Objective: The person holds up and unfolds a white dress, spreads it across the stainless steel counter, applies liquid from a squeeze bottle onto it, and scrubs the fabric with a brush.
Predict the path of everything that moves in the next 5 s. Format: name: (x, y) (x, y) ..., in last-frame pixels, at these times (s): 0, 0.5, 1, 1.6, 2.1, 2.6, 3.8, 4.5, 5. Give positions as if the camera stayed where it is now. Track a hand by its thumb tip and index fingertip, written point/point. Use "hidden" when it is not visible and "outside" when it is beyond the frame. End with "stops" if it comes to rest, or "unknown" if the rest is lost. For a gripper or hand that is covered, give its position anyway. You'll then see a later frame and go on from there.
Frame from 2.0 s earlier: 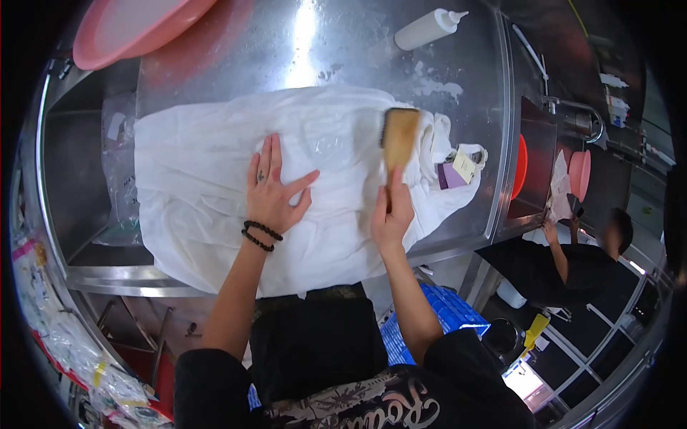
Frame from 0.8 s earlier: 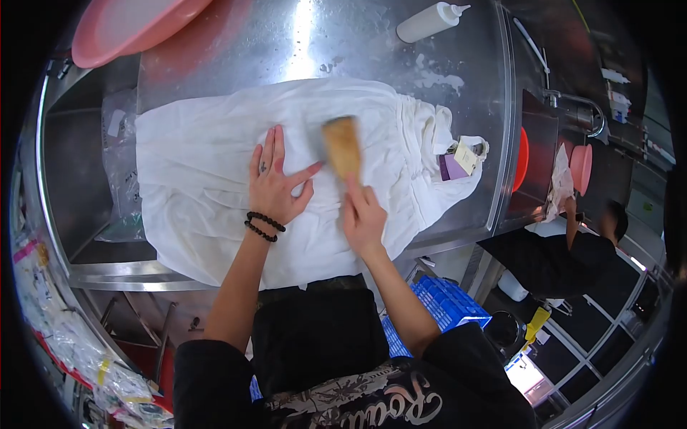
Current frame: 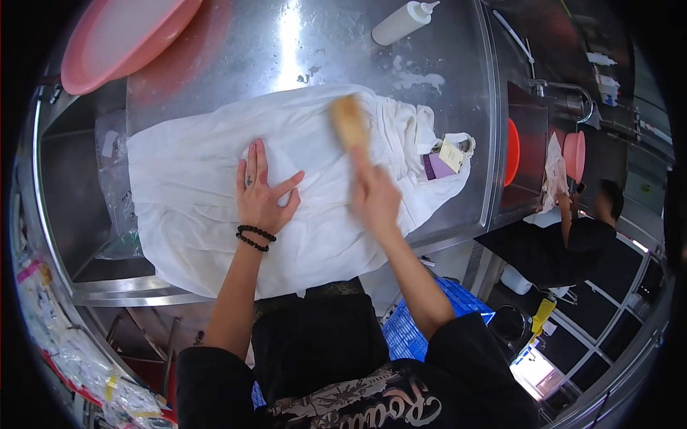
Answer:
white dress: (290, 188) (290, 188) (287, 185) (291, 188) (286, 189) (286, 189) (286, 189) (261, 170) (258, 164)
wooden scrub brush: (351, 129) (356, 108) (391, 123) (382, 112) (307, 115) (355, 112) (374, 126) (402, 112) (445, 76)
left hand: (293, 189)/(300, 172) (293, 187)/(299, 171) (340, 161)/(347, 142) (337, 166)/(344, 152) (256, 164)/(263, 140) (255, 168)/(254, 139) (273, 184)/(253, 134) (350, 144)/(339, 107) (257, 218)/(238, 181)
right hand: (354, 191)/(345, 162) (366, 155)/(366, 125) (389, 167)/(397, 138) (365, 163)/(365, 136) (322, 170)/(314, 138) (365, 158)/(361, 129) (378, 177)/(376, 146) (405, 154)/(412, 125) (444, 105)/(453, 87)

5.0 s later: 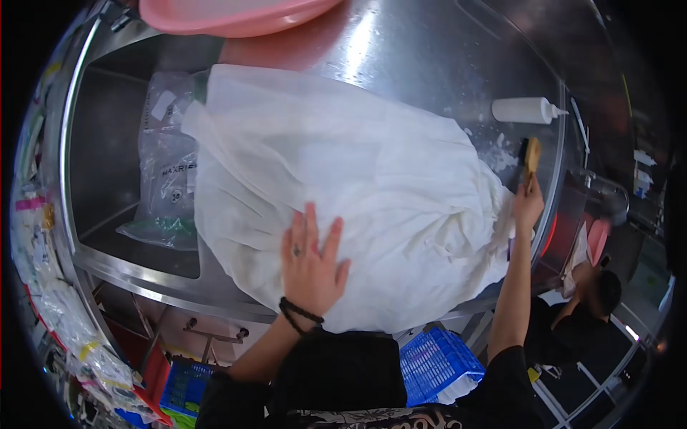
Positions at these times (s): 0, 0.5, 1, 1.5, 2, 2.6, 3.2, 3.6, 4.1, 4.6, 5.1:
white dress: (343, 195) (327, 193) (335, 199) (369, 214) (389, 225) (382, 218) (387, 226) (382, 224) (383, 217) stops
left hand: (343, 259)/(339, 218) (320, 265)/(306, 222) (307, 327)/(295, 288) (331, 323)/(343, 313) (303, 381)/(307, 369) (304, 337)/(298, 320) (352, 244)/(339, 208) (299, 149)/(283, 100) (295, 142)/(319, 60) (339, 226)/(346, 143) (432, 241)/(451, 197)
right hand: (521, 189)/(532, 175) (449, 192)/(463, 162) (384, 275)/(379, 241) (466, 310)/(465, 288) (508, 237)/(513, 225) (481, 300)/(484, 292) (475, 273)/(487, 252) (471, 246)/(492, 217) (461, 229)/(494, 192) (459, 238)/(499, 191) (523, 175)/(543, 163)

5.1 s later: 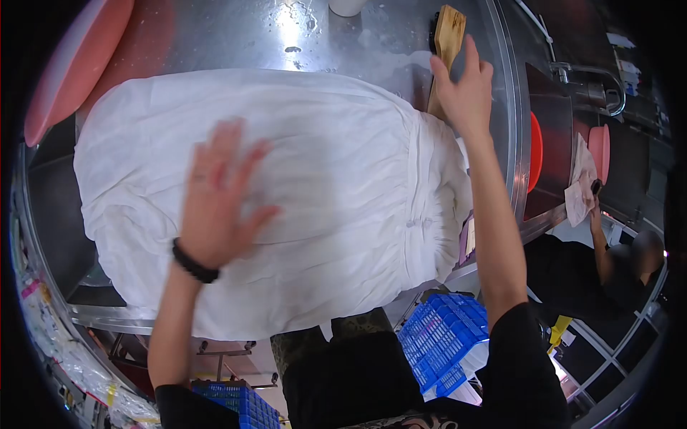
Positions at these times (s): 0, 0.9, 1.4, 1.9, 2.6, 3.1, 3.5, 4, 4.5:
wooden scrub brush: (445, 48) (338, 164) (454, 43) (465, 39) (473, 65) (391, 138) (471, 140) (473, 164) (336, 210)
white squeeze bottle: (347, 5) (347, 5) (347, 5) outside outside stops
left hand: (274, 212)/(263, 145) (325, 233)/(341, 210) (335, 234)/(347, 206) (384, 220)/(398, 194) (385, 222)/(398, 200) (376, 227)/(387, 213) (300, 259)/(306, 245) (269, 266)/(275, 249) (263, 263)/(265, 246)
right hand: (430, 69)/(459, 43) (385, 166)/(341, 162) (457, 69)/(459, 40) outside (473, 112)/(474, 74) (420, 181)/(400, 155) (434, 199)/(431, 160) (438, 254)/(461, 199) (326, 268)/(314, 245)

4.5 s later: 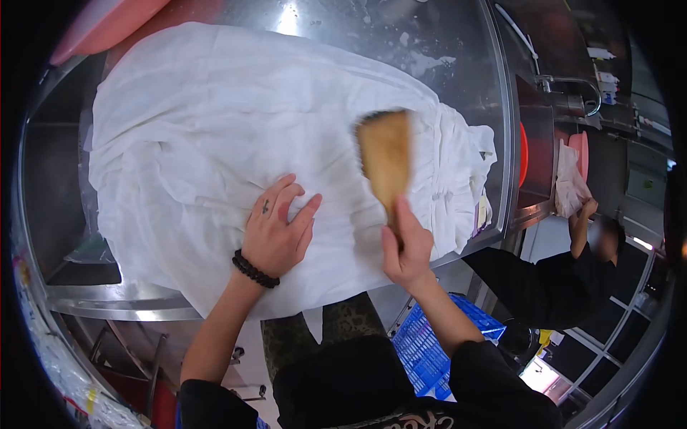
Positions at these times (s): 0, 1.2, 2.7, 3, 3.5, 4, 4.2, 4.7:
wooden scrub brush: (388, 166) hidden (423, 123) (443, 90) (369, 100) (410, 65) (360, 110) (395, 115)
left hand: (308, 219)/(317, 197) (303, 188)/(291, 140) (333, 188)/(311, 136) (352, 216)/(371, 187) (353, 212)/(376, 185) (354, 203)/(368, 178) (339, 189)/(354, 166) (338, 195)/(356, 172)

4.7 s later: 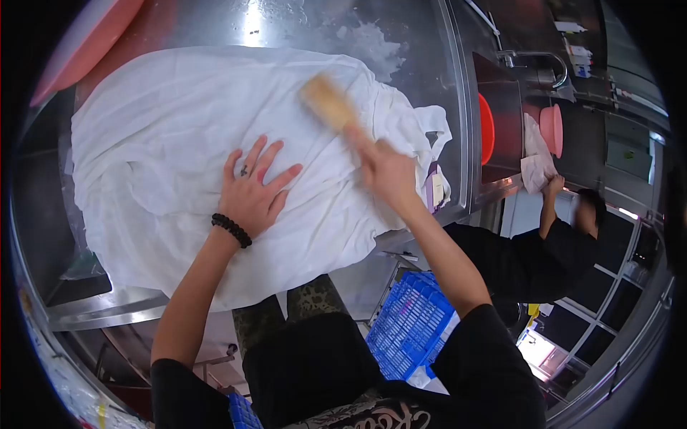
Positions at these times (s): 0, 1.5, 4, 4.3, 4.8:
wooden scrub brush: (333, 108) (334, 87) hidden (219, 117) (297, 164)
left hand: (282, 190)/(296, 167) (307, 201)/(321, 173) (279, 237)/(287, 216) stops
right hand: (367, 149)/(356, 121) (383, 119)/(363, 93) (96, 62)/(86, 55) (280, 164)/(249, 143) (342, 201)/(331, 179)

